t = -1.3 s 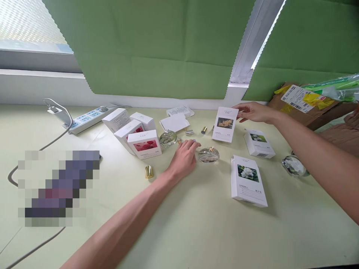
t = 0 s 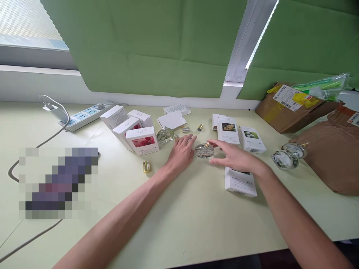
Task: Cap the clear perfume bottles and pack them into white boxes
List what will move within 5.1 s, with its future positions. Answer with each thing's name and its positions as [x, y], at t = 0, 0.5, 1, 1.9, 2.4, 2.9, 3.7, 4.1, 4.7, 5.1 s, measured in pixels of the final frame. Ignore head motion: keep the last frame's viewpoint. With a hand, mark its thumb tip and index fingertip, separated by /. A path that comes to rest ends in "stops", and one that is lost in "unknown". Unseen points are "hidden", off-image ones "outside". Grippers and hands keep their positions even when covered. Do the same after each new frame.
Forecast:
clear glass perfume bottle: [204, 151] [203, 153] [199, 154] [196, 158] [196, 158] [196, 158] [195, 159] [195, 160] stops
left hand: [189, 149]/[196, 138] [190, 146]/[193, 141] [185, 144]/[186, 146] [183, 146]/[187, 143] [180, 150]/[181, 139] [177, 151]/[184, 146] [187, 146]/[185, 147] [197, 155]/[200, 149] [199, 163]/[203, 151] [198, 163]/[203, 151]
right hand: [210, 159]/[207, 141] [206, 157]/[204, 151] [201, 159]/[198, 151] [197, 164]/[192, 153] [197, 163]/[192, 154] [197, 163]/[193, 155] [196, 166]/[192, 157] [194, 166]/[189, 159] [193, 165]/[187, 156] [193, 166]/[186, 155]

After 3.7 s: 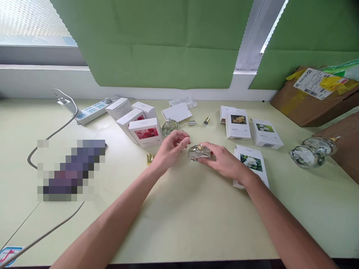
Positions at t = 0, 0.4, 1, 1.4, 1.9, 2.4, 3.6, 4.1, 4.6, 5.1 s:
small spray nozzle: [183, 140] hidden hidden hidden hidden hidden [200, 147] stops
left hand: [191, 139]/[189, 140] [201, 147]/[204, 141] [203, 156]/[208, 143] [203, 157]/[208, 144] [202, 157]/[209, 145] [200, 157]/[208, 142] [203, 158]/[201, 135] [195, 144]/[190, 125] [182, 134]/[189, 127] [203, 158]/[204, 145]
right hand: [200, 159]/[196, 151] [198, 159]/[193, 153] [196, 159]/[190, 149] [196, 159]/[190, 147] [197, 158]/[192, 150] [198, 158]/[192, 151] [197, 158]/[195, 154] [200, 159]/[195, 152] [200, 162]/[194, 137] [205, 148]/[197, 145]

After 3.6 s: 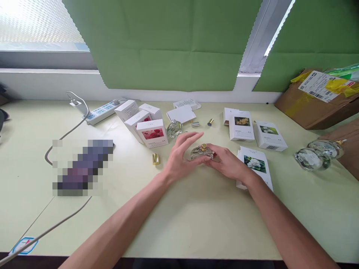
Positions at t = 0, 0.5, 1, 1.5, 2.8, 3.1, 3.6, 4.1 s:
left hand: [207, 157]/[205, 135] [200, 144]/[195, 125] [187, 134]/[193, 127] [207, 158]/[208, 146] [210, 158]/[211, 149] [210, 158]/[211, 150] [211, 159]/[211, 151] [210, 159]/[211, 154]
right hand: [202, 158]/[199, 154] [204, 159]/[199, 152] [204, 162]/[198, 138] [209, 149]/[201, 146] [210, 149]/[200, 147] [210, 149]/[200, 148] [208, 151]/[205, 150] [206, 150]/[208, 152]

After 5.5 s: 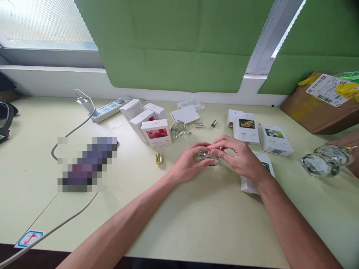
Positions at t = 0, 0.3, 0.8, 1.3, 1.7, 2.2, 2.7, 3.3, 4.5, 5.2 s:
small spray nozzle: hidden hidden [212, 150] [212, 149] hidden hidden hidden hidden [206, 150] [204, 150]
left hand: [214, 160]/[216, 153] [214, 160]/[216, 152] [215, 161]/[215, 152] [214, 156]/[212, 149] [212, 155]/[217, 151] [212, 156]/[212, 152] [211, 155]/[212, 151] [212, 155]/[212, 150] [209, 154]/[206, 150] [209, 155]/[207, 143]
right hand: [213, 151]/[208, 151] [214, 151]/[208, 150] [218, 147]/[212, 142] [211, 165]/[207, 155] [208, 164]/[202, 153] [208, 163]/[202, 156] [208, 163]/[203, 156] [207, 162]/[203, 154] [205, 163]/[201, 155] [206, 167]/[202, 151]

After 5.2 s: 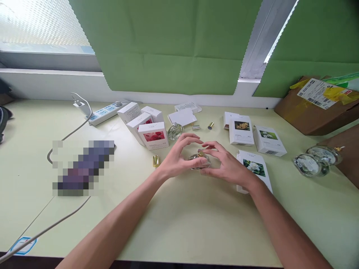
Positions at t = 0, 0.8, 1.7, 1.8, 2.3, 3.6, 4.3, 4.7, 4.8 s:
gold bottle cap: [211, 126] [211, 126] [202, 148] [200, 151] stops
left hand: [205, 157]/[203, 145] [188, 140]/[197, 145] [190, 144]/[199, 150] [190, 144]/[199, 149] [191, 142]/[198, 144] [199, 145]/[204, 139] [189, 140]/[198, 139] [198, 169]/[206, 147] [203, 173]/[206, 154]
right hand: [203, 169]/[198, 153] [208, 125]/[212, 121] [204, 154]/[203, 143] [201, 158]/[200, 147] [200, 161]/[199, 150] [202, 172]/[196, 149] [273, 120]/[245, 124] [262, 122]/[260, 124] [255, 125]/[261, 124]

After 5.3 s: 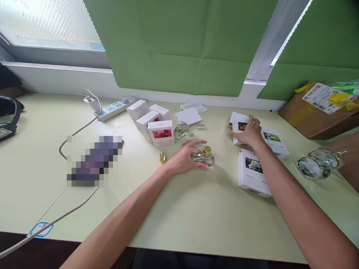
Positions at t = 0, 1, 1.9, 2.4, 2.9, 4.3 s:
clear glass perfume bottle: [204, 158] [194, 141] [195, 147] stops
white box with orange flower picture: [241, 128] [217, 166] [236, 165] [225, 173] [228, 177] [226, 177]
gold bottle cap: [207, 151] [195, 132] [198, 138] stops
left hand: [211, 170]/[204, 164] [203, 146]/[201, 142] [204, 152]/[202, 140] [207, 149]/[199, 122] [221, 177]/[230, 164] [217, 171]/[225, 158]
right hand: [229, 134]/[252, 115] [212, 172]/[220, 141] [242, 156]/[232, 145] [239, 162]/[245, 139] [245, 129]/[246, 120] [251, 111]/[255, 112]

